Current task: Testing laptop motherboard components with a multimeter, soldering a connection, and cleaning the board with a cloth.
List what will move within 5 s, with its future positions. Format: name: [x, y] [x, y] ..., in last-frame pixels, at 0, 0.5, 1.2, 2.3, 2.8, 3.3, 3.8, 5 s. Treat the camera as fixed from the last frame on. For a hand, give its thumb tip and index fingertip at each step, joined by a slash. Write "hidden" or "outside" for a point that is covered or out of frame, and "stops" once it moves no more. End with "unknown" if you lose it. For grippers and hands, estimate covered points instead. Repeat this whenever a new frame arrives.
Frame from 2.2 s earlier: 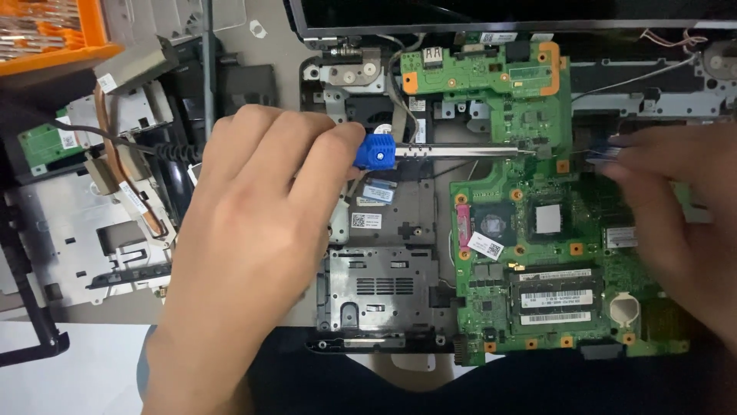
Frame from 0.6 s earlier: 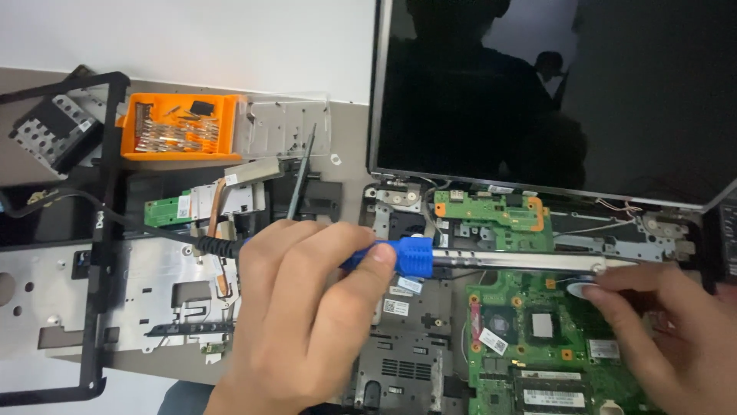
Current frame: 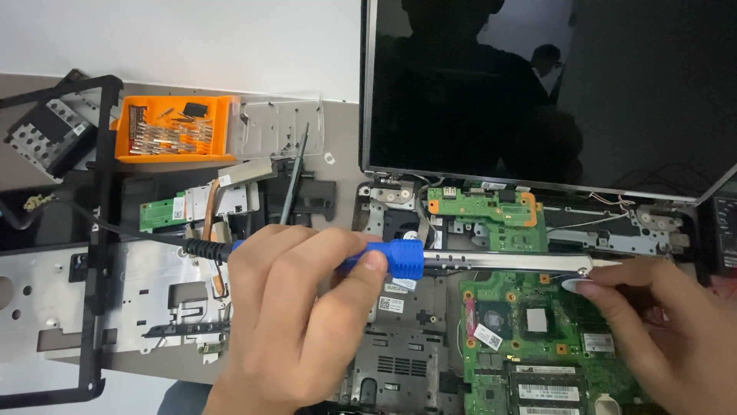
blue-handled soldering iron: [404, 259] [402, 237] [433, 241] [432, 243] [434, 245] [431, 246] [302, 255] outside
small blue solder wire spool: [575, 282] [578, 270] [571, 263] [565, 269] [567, 268] [561, 262] [516, 265] [576, 372]
left hand: [390, 267]/[378, 266] [385, 248]/[375, 243] [407, 252]/[422, 230] [408, 252]/[422, 231] [409, 254]/[422, 238] [405, 256]/[417, 237] [289, 269]/[288, 252] outside
right hand: [595, 298]/[599, 286] [598, 288]/[608, 272] [583, 278]/[593, 268] [588, 292]/[582, 282] [590, 288]/[586, 277] [579, 279]/[578, 268] [526, 283]/[537, 280] [599, 369]/[617, 354]

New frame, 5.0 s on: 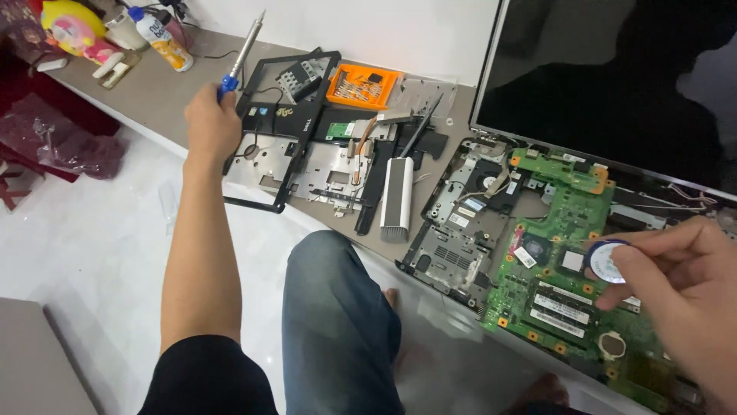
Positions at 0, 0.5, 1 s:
small blue solder wire spool: [608, 261] [604, 260] [629, 255]
right hand: [626, 258]/[645, 250] [621, 258]/[642, 253] [659, 237]/[646, 244]

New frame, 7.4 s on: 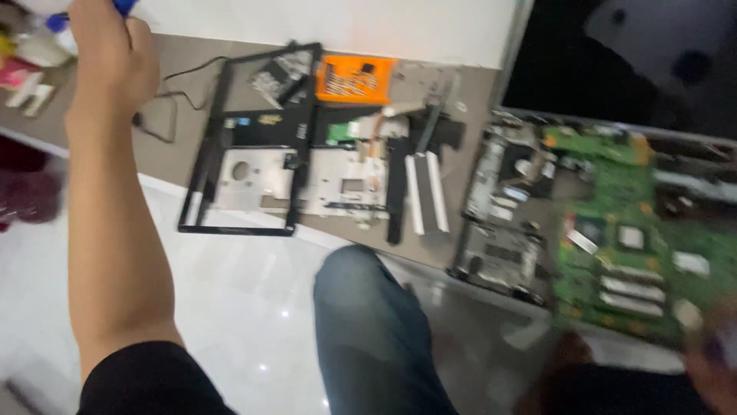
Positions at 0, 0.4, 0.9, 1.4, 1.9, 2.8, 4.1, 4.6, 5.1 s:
blue-handled soldering iron: [122, 5] [438, 83] [514, 116] [516, 110] [416, 29] [514, 133] [519, 145] stops
small blue solder wire spool: [721, 337] [710, 188] [680, 200] [719, 202] [692, 233] [655, 203] [632, 207] stops
left hand: [130, 25]/outside [420, 107]/[429, 82] [494, 121]/[511, 107] [494, 118]/[515, 101] [416, 43]/[419, 47] [497, 136]/[508, 115] [498, 148]/[511, 129] [502, 146]/[515, 125] [492, 148]/[516, 126]
right hand: [693, 342]/[698, 319] [718, 188]/outside [683, 204]/[713, 209] outside [697, 205]/[680, 211] [635, 192]/[649, 185] [613, 198]/[630, 192] stops

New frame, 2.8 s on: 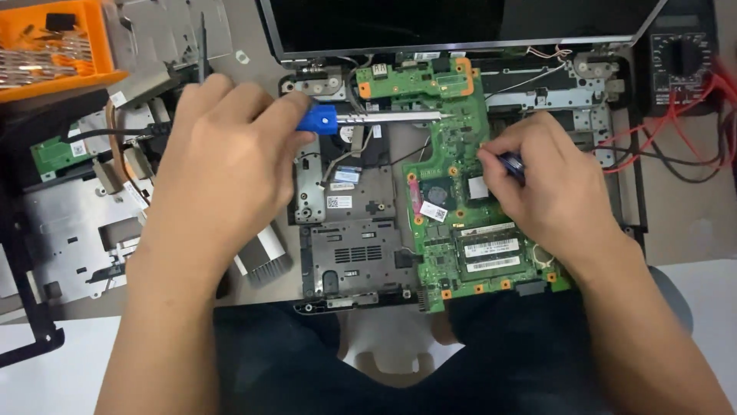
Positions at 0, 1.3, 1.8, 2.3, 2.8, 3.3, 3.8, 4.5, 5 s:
blue-handled soldering iron: [322, 119] [338, 132] [341, 133] [343, 134] [342, 133] [338, 131] [343, 131] stops
small blue solder wire spool: [511, 166] [490, 175] stops
left hand: [300, 128]/[303, 93] [311, 143]/[318, 111] [316, 139]/[321, 104] [301, 148]/[323, 104] [298, 145]/[326, 106] [296, 146]/[322, 102] [312, 138]/[325, 103] [307, 140]/[326, 101] [304, 143]/[327, 106]
right hand: [489, 153]/[502, 146] [469, 164]/[485, 158] stops

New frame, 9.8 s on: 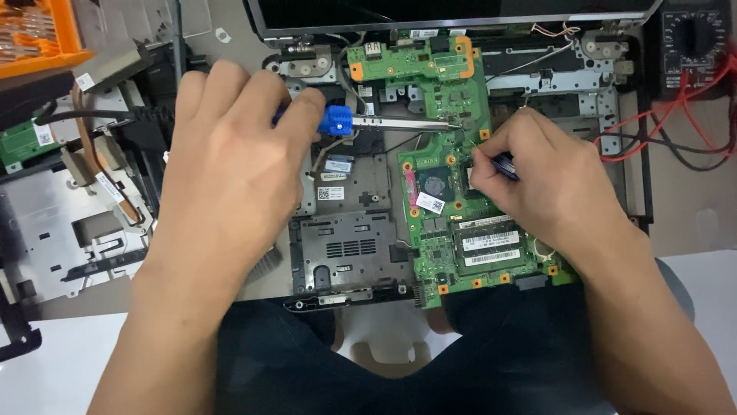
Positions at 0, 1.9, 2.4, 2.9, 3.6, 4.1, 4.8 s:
blue-handled soldering iron: [339, 120] outside hidden hidden hidden hidden hidden
small blue solder wire spool: [506, 166] [510, 163] [621, 136] outside outside [730, 137] [730, 137]
left hand: [306, 125]/[317, 86] outside unknown
right hand: [481, 156]/[497, 149] [484, 171]/[504, 159] [583, 134]/[581, 134] outside outside outside [641, 196]/[652, 140]

